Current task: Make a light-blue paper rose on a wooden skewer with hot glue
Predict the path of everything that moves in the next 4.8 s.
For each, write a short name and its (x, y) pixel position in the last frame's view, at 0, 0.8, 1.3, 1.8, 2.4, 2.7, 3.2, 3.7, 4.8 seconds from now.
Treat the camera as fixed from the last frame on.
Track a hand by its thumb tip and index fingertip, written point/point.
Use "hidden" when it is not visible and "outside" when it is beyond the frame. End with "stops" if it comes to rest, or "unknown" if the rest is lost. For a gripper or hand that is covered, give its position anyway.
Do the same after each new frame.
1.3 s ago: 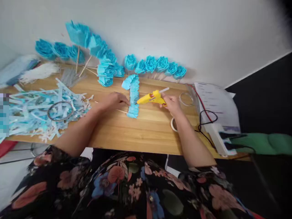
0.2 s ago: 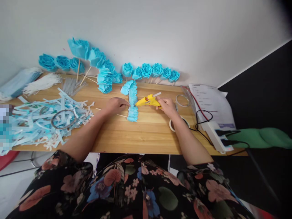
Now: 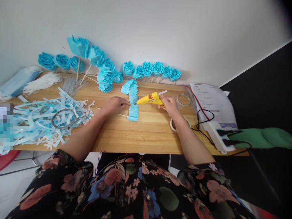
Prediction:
yellow hot glue gun: (152, 99) (151, 103) (150, 100) (158, 95) (151, 97) (150, 99) (150, 99) (149, 100) (148, 100)
right hand: (159, 95)/(158, 107) (156, 100)/(158, 110) (157, 97)/(156, 111) (168, 94)/(160, 106) (161, 93)/(159, 107) (159, 94)/(159, 109) (159, 94)/(158, 108) stops

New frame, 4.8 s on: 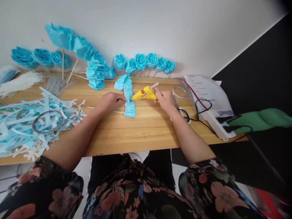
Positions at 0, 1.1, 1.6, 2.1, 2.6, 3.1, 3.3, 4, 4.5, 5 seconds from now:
yellow hot glue gun: (145, 94) (150, 86) (150, 85) (149, 86) (148, 91) (146, 93) (146, 94) (147, 93) (150, 91) (152, 90)
right hand: (154, 87)/(155, 102) (160, 82)/(156, 97) (158, 83)/(156, 97) (161, 82)/(157, 97) (158, 84)/(156, 97) (154, 86)/(155, 100) (154, 86)/(155, 99) (155, 86)/(154, 98) (156, 86)/(156, 100) (161, 84)/(156, 98)

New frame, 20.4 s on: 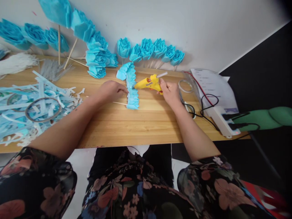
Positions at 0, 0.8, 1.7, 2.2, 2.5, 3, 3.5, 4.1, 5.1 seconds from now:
right hand: (159, 78)/(157, 91) (158, 79)/(157, 93) (162, 77)/(158, 94) (166, 74)/(160, 93) (160, 78)/(157, 94) (166, 75)/(160, 93) (158, 80)/(156, 95) (159, 79)/(157, 95) (155, 94)/(154, 90)

